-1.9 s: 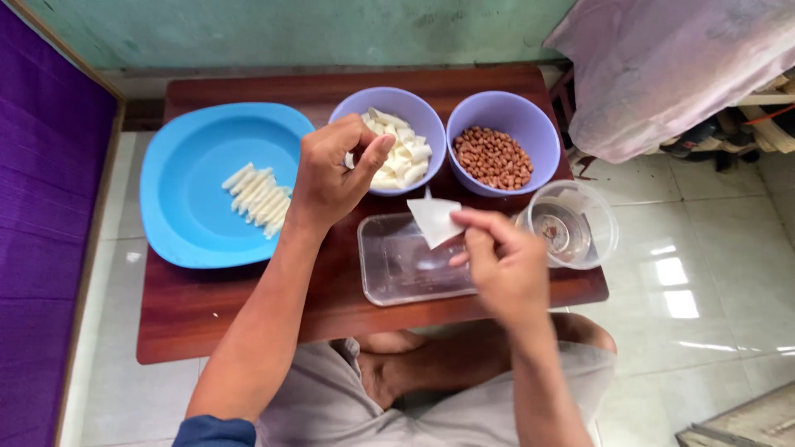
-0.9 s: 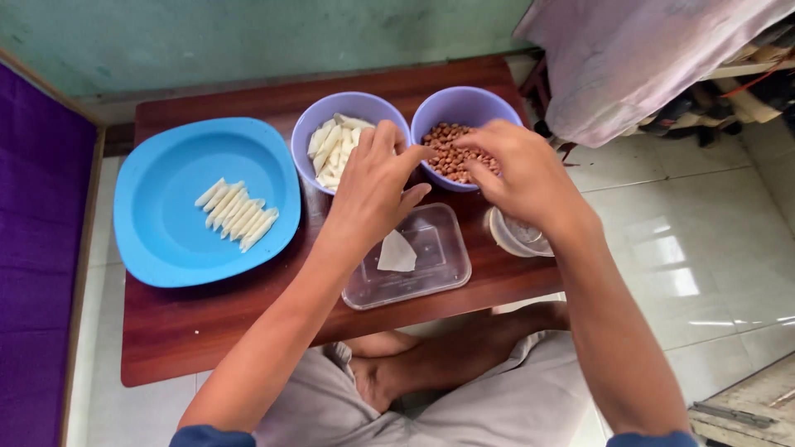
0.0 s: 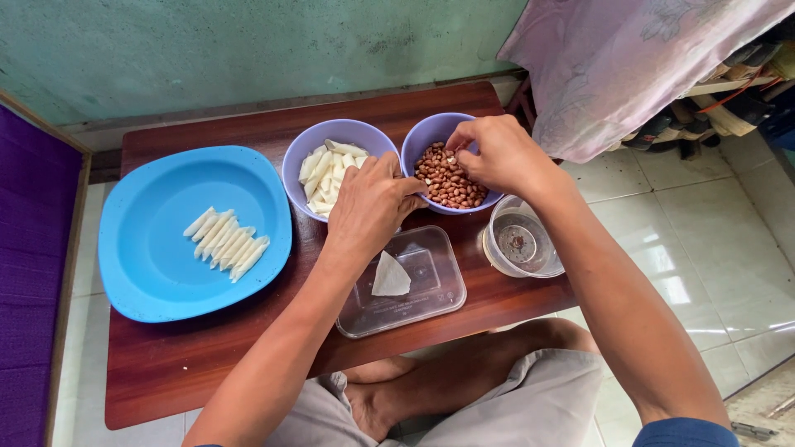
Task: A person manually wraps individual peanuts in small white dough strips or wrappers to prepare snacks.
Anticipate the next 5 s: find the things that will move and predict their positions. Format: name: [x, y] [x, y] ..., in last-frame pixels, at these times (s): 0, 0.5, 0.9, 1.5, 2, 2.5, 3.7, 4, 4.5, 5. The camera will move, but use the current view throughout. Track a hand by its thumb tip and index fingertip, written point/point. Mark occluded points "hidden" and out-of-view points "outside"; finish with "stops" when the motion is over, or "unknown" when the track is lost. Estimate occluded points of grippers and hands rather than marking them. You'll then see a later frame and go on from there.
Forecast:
left hand: [418, 201]/[428, 191] [423, 204]/[418, 190] [422, 202]/[418, 187] [422, 200]/[418, 189] [422, 201]/[420, 188] [423, 199]/[421, 188] [420, 203]/[421, 189] [420, 197]/[420, 190] [408, 182]/[422, 176] [397, 176]/[412, 165]
right hand: [463, 157]/[454, 152] [454, 179]/[450, 171] [465, 161]/[462, 163] [466, 159]/[465, 158] [461, 168]/[456, 167] [451, 184]/[446, 169] [444, 175]/[442, 164] [449, 178]/[451, 172] [457, 172]/[448, 173] [446, 188]/[441, 183]

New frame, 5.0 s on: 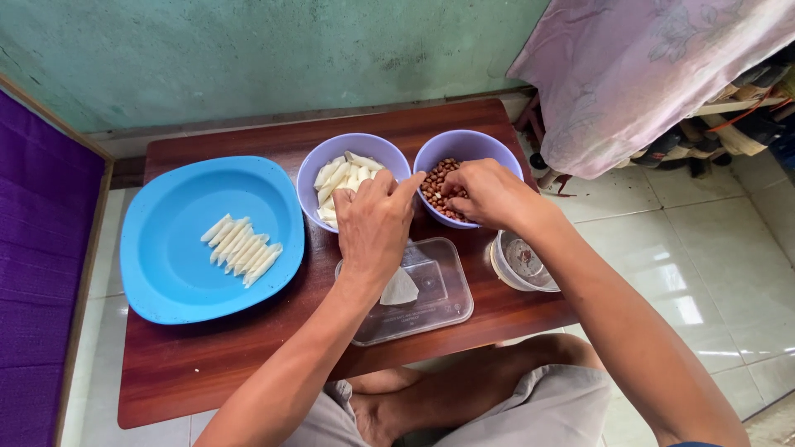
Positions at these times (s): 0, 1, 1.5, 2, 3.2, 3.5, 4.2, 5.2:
white triangular dough wrapper: [400, 289] [400, 289] [400, 289] [400, 289] [400, 289] [400, 289] [401, 278] [369, 287]
left hand: [407, 191]/[422, 181] [412, 201]/[421, 187] [412, 202]/[422, 189] [413, 202]/[425, 190] [411, 204]/[421, 189] [412, 203]/[421, 188] [392, 273]/[385, 262] [350, 272]/[371, 308]
right hand: [454, 204]/[450, 199] [471, 172]/[464, 166] [462, 182]/[453, 175] [480, 210]/[471, 206] [471, 181]/[466, 185] [471, 187]/[466, 188] [424, 270]/[413, 267] [396, 305]/[391, 306]

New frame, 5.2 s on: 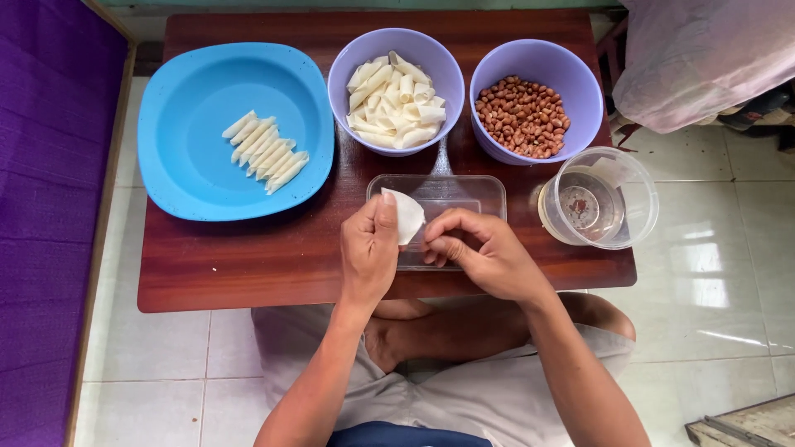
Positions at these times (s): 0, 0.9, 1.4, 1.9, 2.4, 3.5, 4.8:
white triangular dough wrapper: [406, 216] [433, 235] [432, 219] [435, 216] [437, 212] [438, 209] [445, 215]
left hand: [389, 196]/[405, 239] [423, 206]/[414, 241] [436, 215]/[435, 198] [437, 222]/[438, 194] [436, 222]/[439, 210] [429, 255]/[432, 233] [430, 239]/[427, 235]
right hand: [432, 240]/[426, 241] [445, 228]/[441, 226] [446, 215]/[443, 213] [455, 208]/[452, 205] [452, 207]/[448, 204] [452, 208]/[447, 202] [451, 213]/[446, 210]

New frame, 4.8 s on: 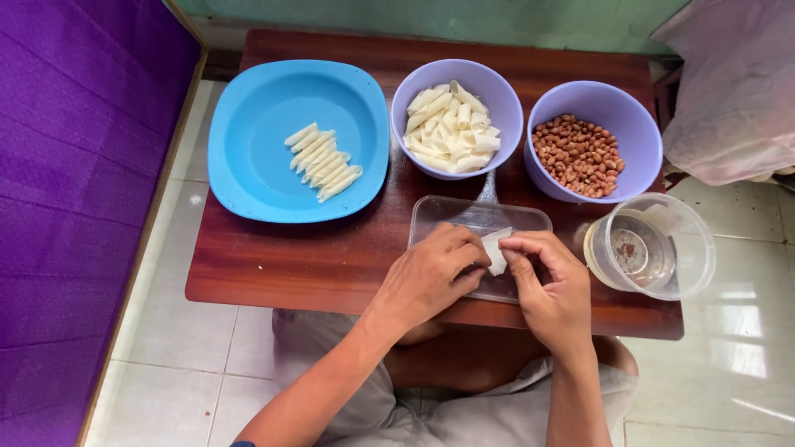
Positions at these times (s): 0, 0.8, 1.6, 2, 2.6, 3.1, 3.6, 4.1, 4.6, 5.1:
right hand: [504, 249]/[499, 245] [501, 260]/[498, 260] [496, 269]/[494, 262] [497, 265]/[496, 268] [492, 265]/[495, 264] [496, 271]/[493, 266] [497, 265]/[493, 262] [495, 264]/[498, 263] [498, 261]/[498, 264] [499, 260]/[504, 265]

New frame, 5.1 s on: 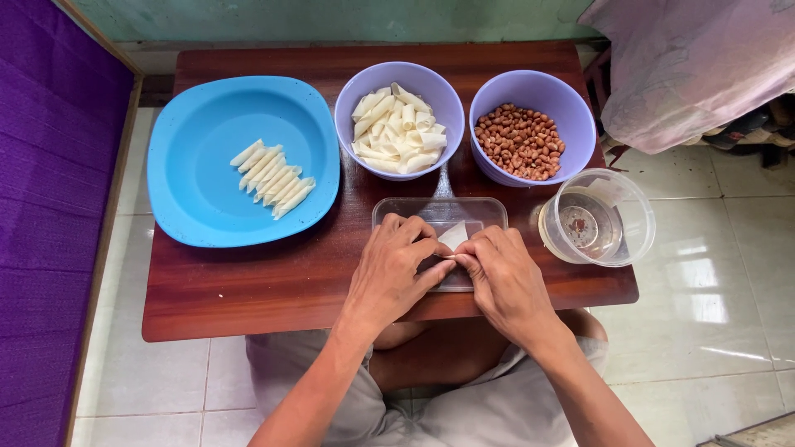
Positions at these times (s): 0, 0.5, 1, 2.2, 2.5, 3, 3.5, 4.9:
white triangular dough wrapper: [453, 237] [446, 254] [467, 206] [452, 235] stops
left hand: [447, 263]/[443, 258] [450, 262]/[447, 258] [440, 246]/[432, 212] [446, 258]/[443, 255] [447, 257]/[444, 254] [447, 258]/[442, 256] [447, 259]/[443, 256] [442, 252]/[439, 250]
right hand: [455, 254]/[461, 258] [459, 253]/[455, 257] [480, 223]/[484, 216] [466, 259]/[457, 255] [456, 251]/[459, 252] [467, 261]/[459, 257] [456, 253]/[459, 252] [464, 258]/[451, 249]

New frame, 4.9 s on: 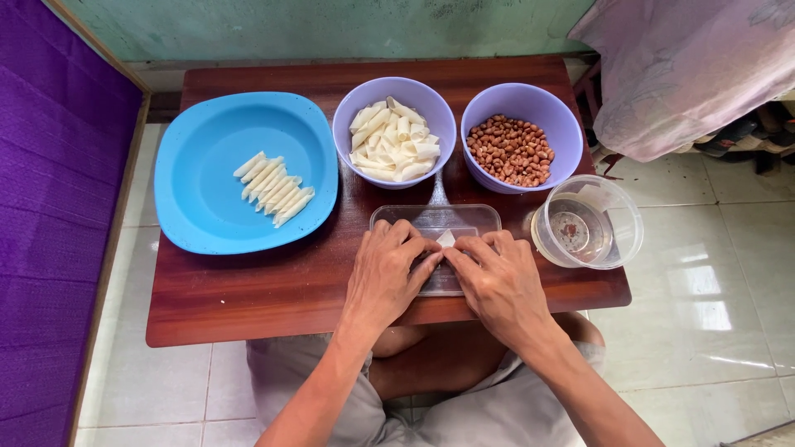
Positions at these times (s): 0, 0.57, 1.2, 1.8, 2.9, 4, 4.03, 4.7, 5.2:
white triangular dough wrapper: [446, 241] [446, 241] [433, 249] [432, 253] [447, 245] [452, 256] [451, 256] [445, 262] [428, 267]
left hand: [437, 256]/[435, 254] [440, 262]/[438, 252] [433, 259]/[430, 258] [258, 285]/[218, 244] [446, 261]/[439, 251] [448, 263]/[438, 246] [448, 263]/[439, 244] [453, 271]/[450, 246] [440, 275]/[441, 261]
right hand: [458, 261]/[446, 253] [448, 252]/[448, 253] [444, 252]/[435, 257] [444, 252]/[436, 253] [450, 252]/[445, 252] [445, 257]/[436, 259] [446, 257]/[438, 256] [449, 271]/[441, 271] [435, 268]/[429, 271]

